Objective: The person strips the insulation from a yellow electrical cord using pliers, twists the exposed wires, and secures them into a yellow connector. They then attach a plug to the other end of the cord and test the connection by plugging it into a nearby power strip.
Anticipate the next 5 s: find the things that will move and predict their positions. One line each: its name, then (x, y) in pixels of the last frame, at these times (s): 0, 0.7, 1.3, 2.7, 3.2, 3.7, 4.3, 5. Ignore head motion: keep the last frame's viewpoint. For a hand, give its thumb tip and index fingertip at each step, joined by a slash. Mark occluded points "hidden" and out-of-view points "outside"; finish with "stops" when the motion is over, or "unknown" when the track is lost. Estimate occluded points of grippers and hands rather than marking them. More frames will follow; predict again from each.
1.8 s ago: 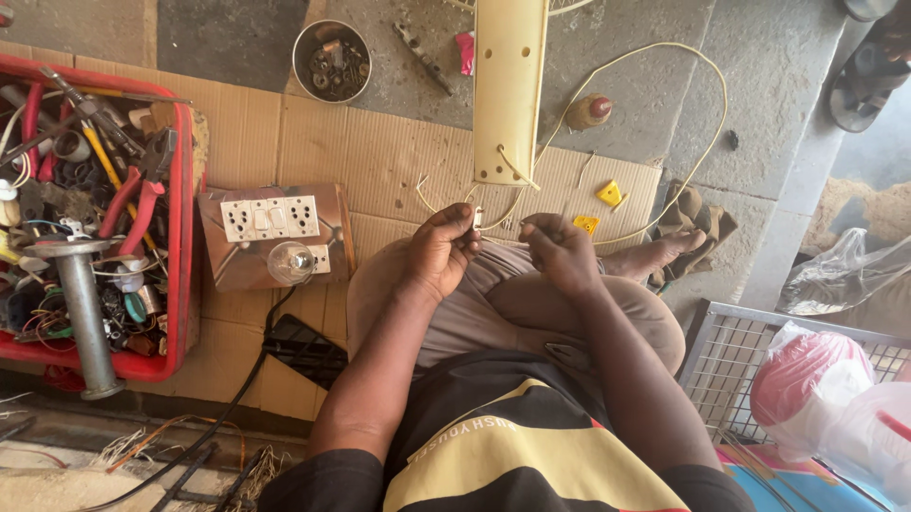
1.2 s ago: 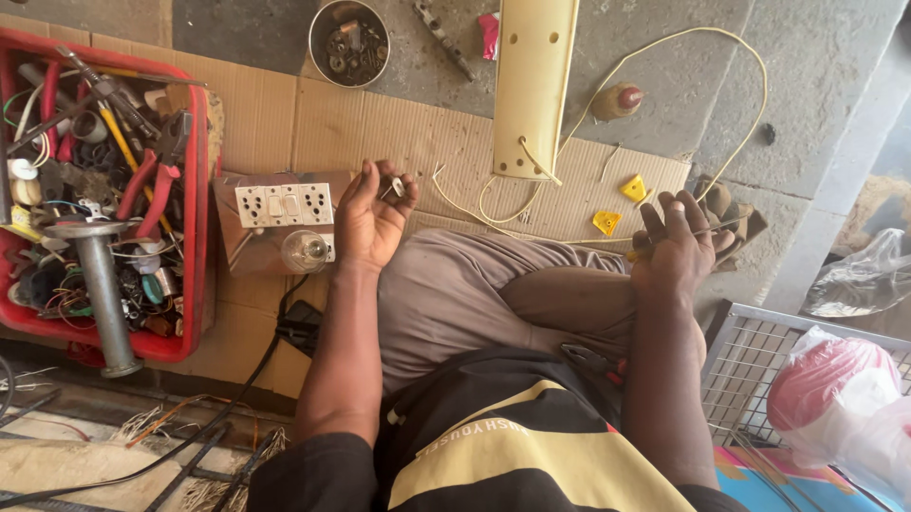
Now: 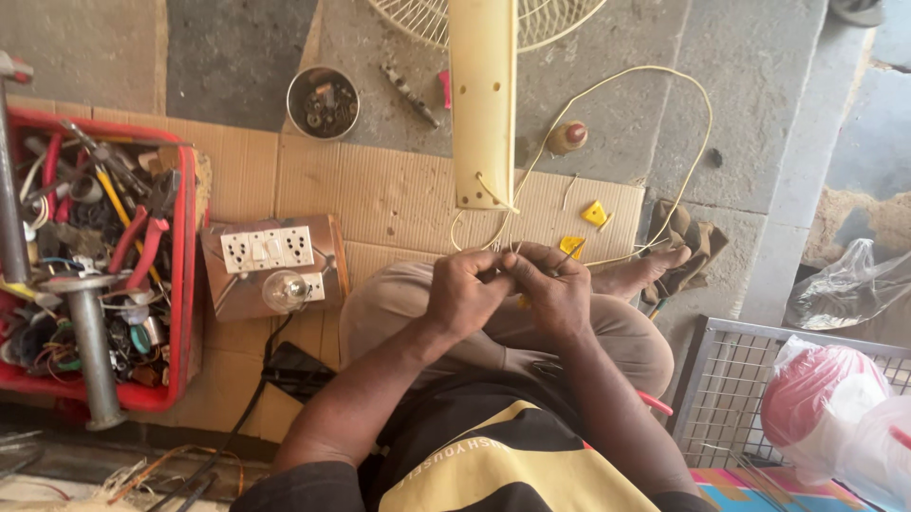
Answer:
pale yellow electrical cord: (710, 111) (710, 115) (701, 111) (706, 105) (705, 107) (699, 104) (697, 106) (677, 104)
white two-pin plug insert: (500, 260) (480, 261) (486, 264) (498, 273) (497, 277) (494, 290) (491, 284) (432, 266)
yellow-handled screwdriver: (548, 277) (570, 288) (560, 292) (556, 288) (553, 294) (548, 295) (543, 296) (495, 292)
left hand: (515, 271)/(512, 265) (467, 261)/(479, 246) (470, 263)/(476, 249) (483, 271)/(485, 262) (483, 275)/(486, 265) (483, 274)/(489, 273) (487, 286)/(492, 272) (434, 271)/(437, 258)
right hand: (512, 260)/(510, 249) (535, 279)/(530, 271) (526, 285)/(522, 286) (515, 287)/(512, 287) (514, 292)/(509, 285) (508, 302)/(509, 297) (505, 306)/(501, 295) (501, 300)/(497, 285)

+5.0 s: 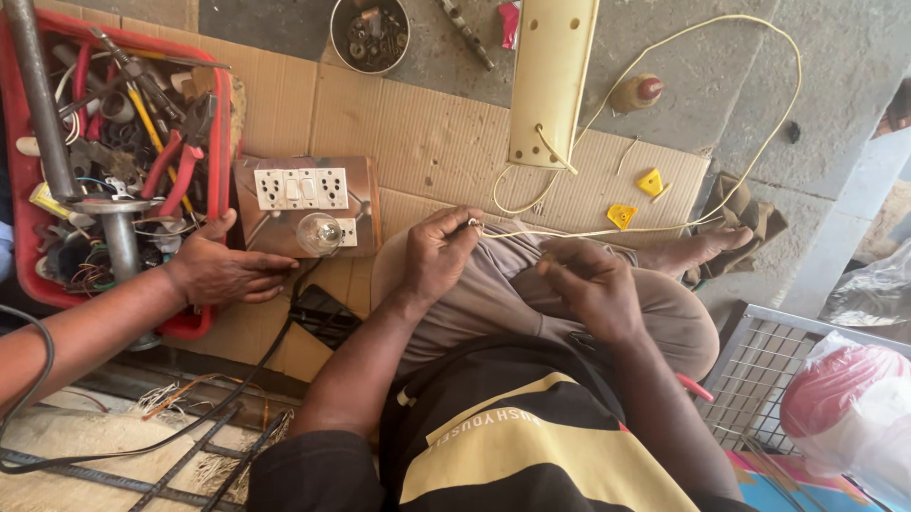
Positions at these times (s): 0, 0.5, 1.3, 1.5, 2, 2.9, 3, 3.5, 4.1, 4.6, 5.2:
pale yellow electrical cord: (799, 64) (783, 59) (784, 63) (783, 64) (778, 64) (781, 77) (780, 72) (788, 87) (778, 77) (800, 102) (805, 97)
white two-pin plug insert: (475, 225) (474, 228) (479, 232) (477, 233) (477, 236) (475, 236) (476, 237) (479, 233) (474, 232) (474, 232) (508, 241)
yellow-handled screwdriver: (541, 259) (528, 260) (517, 259) (515, 259) (512, 268) (506, 258) (506, 258) (514, 261) (512, 255) (550, 252) (549, 267)
left hand: (477, 230)/(481, 217) (476, 231)/(484, 216) (474, 236)/(483, 219) (475, 237)/(482, 221) (472, 239)/(480, 222) (474, 237)/(482, 222) (475, 234)/(482, 219) (478, 234)/(486, 220) (475, 232)/(484, 219) (473, 222)/(485, 208) (500, 248)/(510, 227)
right hand: (547, 268)/(543, 252) (518, 267)/(523, 248) (517, 262)/(514, 268) (515, 267)/(525, 250) (512, 255)/(502, 279) (506, 271)/(513, 256) (510, 263)/(516, 254) (510, 268)/(515, 254) (510, 255)/(515, 253) (528, 261)/(540, 247) (515, 260)/(509, 248)

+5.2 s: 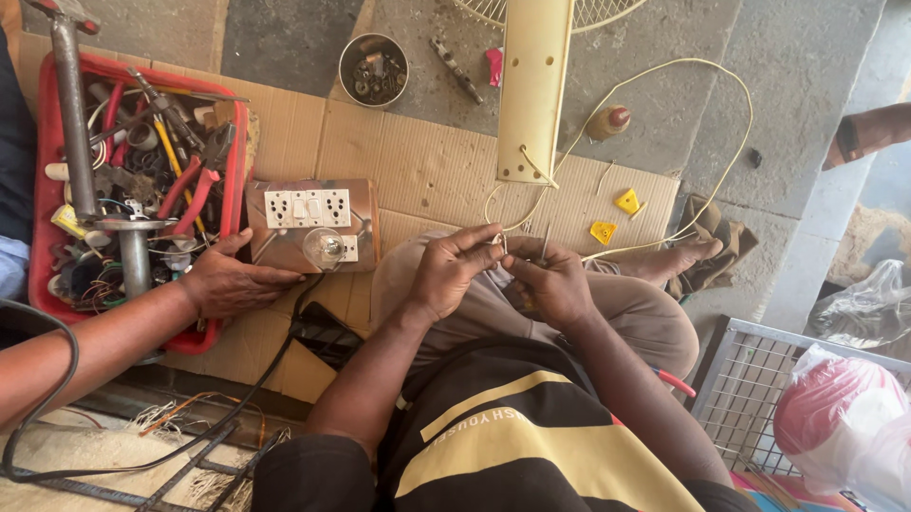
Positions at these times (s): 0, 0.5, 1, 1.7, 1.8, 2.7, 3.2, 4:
pale yellow electrical cord: (750, 102) (749, 100) (742, 97) (734, 95) (736, 96) (732, 94) stops
right hand: (508, 260)/(502, 250) (524, 257)/(518, 252) (513, 263)/(515, 255) (516, 241)/(513, 242) (512, 243)/(513, 250) (512, 259)/(508, 254) (502, 255)/(507, 255) (499, 261)/(506, 261)

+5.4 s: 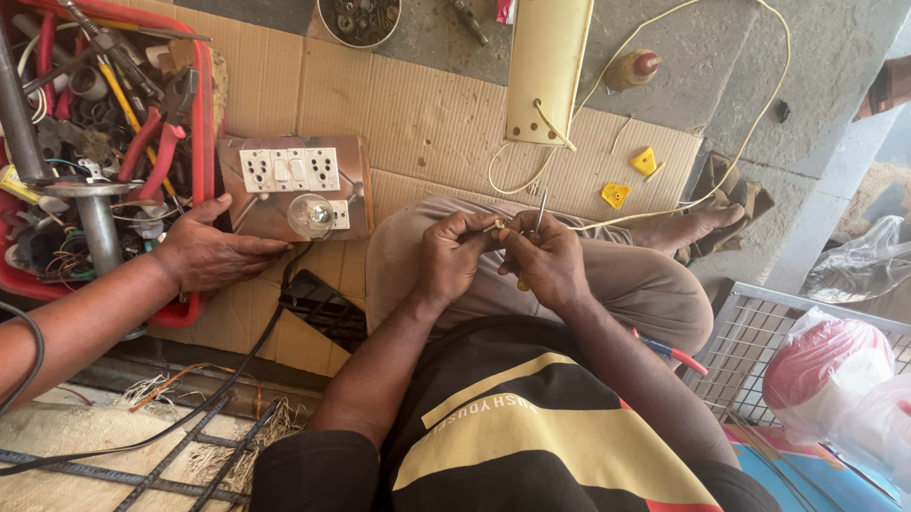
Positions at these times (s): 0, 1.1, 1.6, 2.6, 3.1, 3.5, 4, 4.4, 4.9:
white two-pin plug insert: (500, 225) (492, 211) (491, 209) (483, 224) (485, 224) (486, 222) (485, 230) stops
yellow-handled screwdriver: (534, 240) (540, 230) (531, 230) (532, 251) (534, 249) (533, 246) (522, 254) (518, 253) (511, 253)
left hand: (494, 230)/(500, 221) (474, 211)/(478, 200) (496, 223)/(491, 199) (487, 228)/(488, 210) (489, 229)/(491, 210) (490, 226)/(492, 207) (483, 231)/(493, 212) stops
right hand: (503, 231)/(509, 236) (514, 232)/(512, 222) (500, 234)/(501, 225) (534, 257)/(534, 243) (535, 247)/(534, 241) (536, 245)/(533, 241) (526, 252)/(531, 238) (524, 247)/(528, 242) (517, 255)/(523, 272)

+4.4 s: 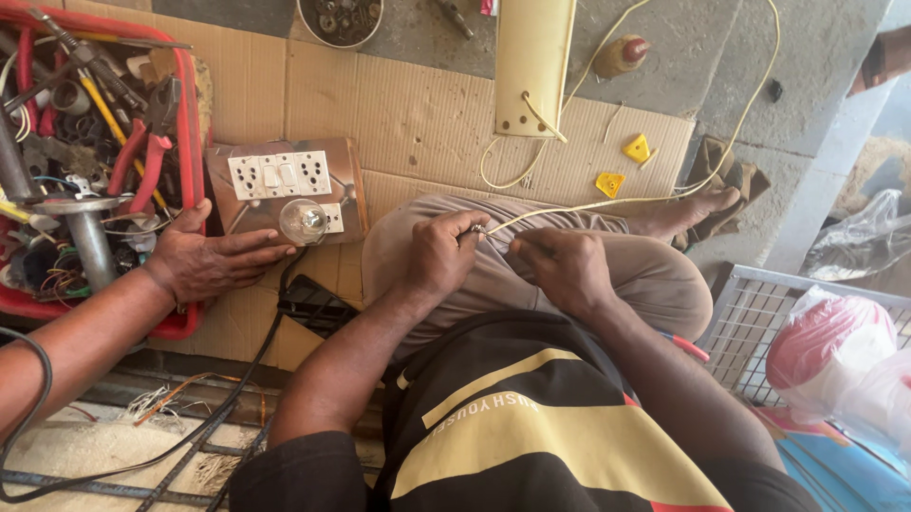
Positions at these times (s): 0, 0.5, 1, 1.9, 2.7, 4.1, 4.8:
pale yellow electrical cord: (779, 26) (777, 23) (775, 24) (770, 39) (774, 43) (781, 35) (775, 44)
left hand: (476, 231)/(484, 213) (471, 231)/(483, 214) (470, 227)/(482, 211) (472, 226)/(469, 200) stops
right hand: (518, 242)/(522, 237) (512, 250)/(519, 267) (506, 246)/(514, 238) (512, 252)/(514, 257) (511, 250)/(516, 249) stops

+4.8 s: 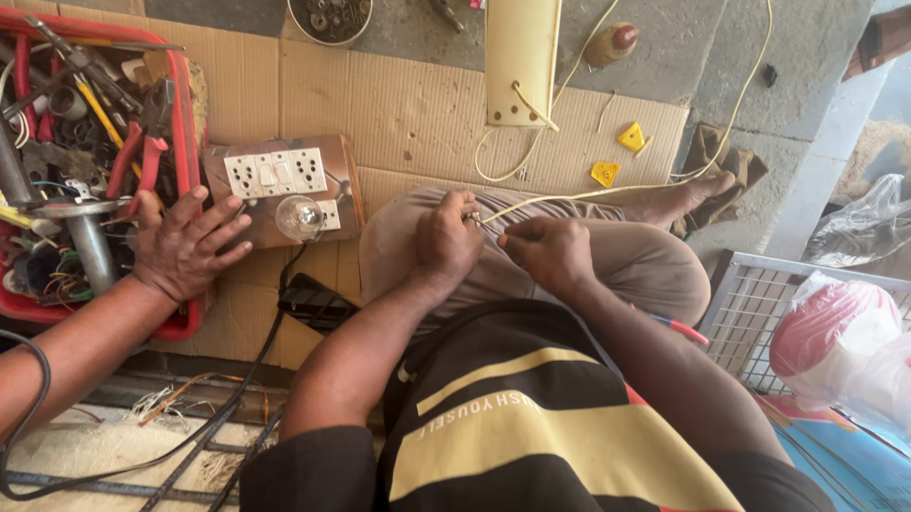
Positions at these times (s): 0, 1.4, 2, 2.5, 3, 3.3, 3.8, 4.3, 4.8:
pale yellow electrical cord: (770, 20) (800, 24) (797, 19) outside outside outside outside stops
white two-pin plug insert: (473, 216) (511, 229) (514, 234) (486, 224) (512, 202) (544, 190) (540, 189) (547, 220) (528, 222)
yellow-handled screwdriver: (503, 240) (547, 236) (558, 233) (618, 166) (622, 144) (588, 172) (591, 193) (591, 210) (571, 219)
yellow plug casing half: (605, 172) (605, 172) (605, 172) (601, 163) (587, 139) (544, 164) (547, 176) (545, 208) (519, 208)
left hand: (470, 216)/(471, 195) (512, 242)/(518, 225) (516, 242)/(519, 226) (483, 239)/(480, 209) (505, 221)/(510, 203) (538, 207)/(547, 193) (537, 201)/(543, 188) (542, 246)/(543, 185) (529, 223)/(528, 202)
right hand: (504, 240)/(512, 233) (526, 235)/(529, 242) (532, 239)/(527, 235) (577, 173)/(614, 144) (587, 121)/(584, 118) (556, 166)/(564, 155) (561, 195)/(555, 179) (560, 216)/(553, 210) (552, 238)/(554, 238)

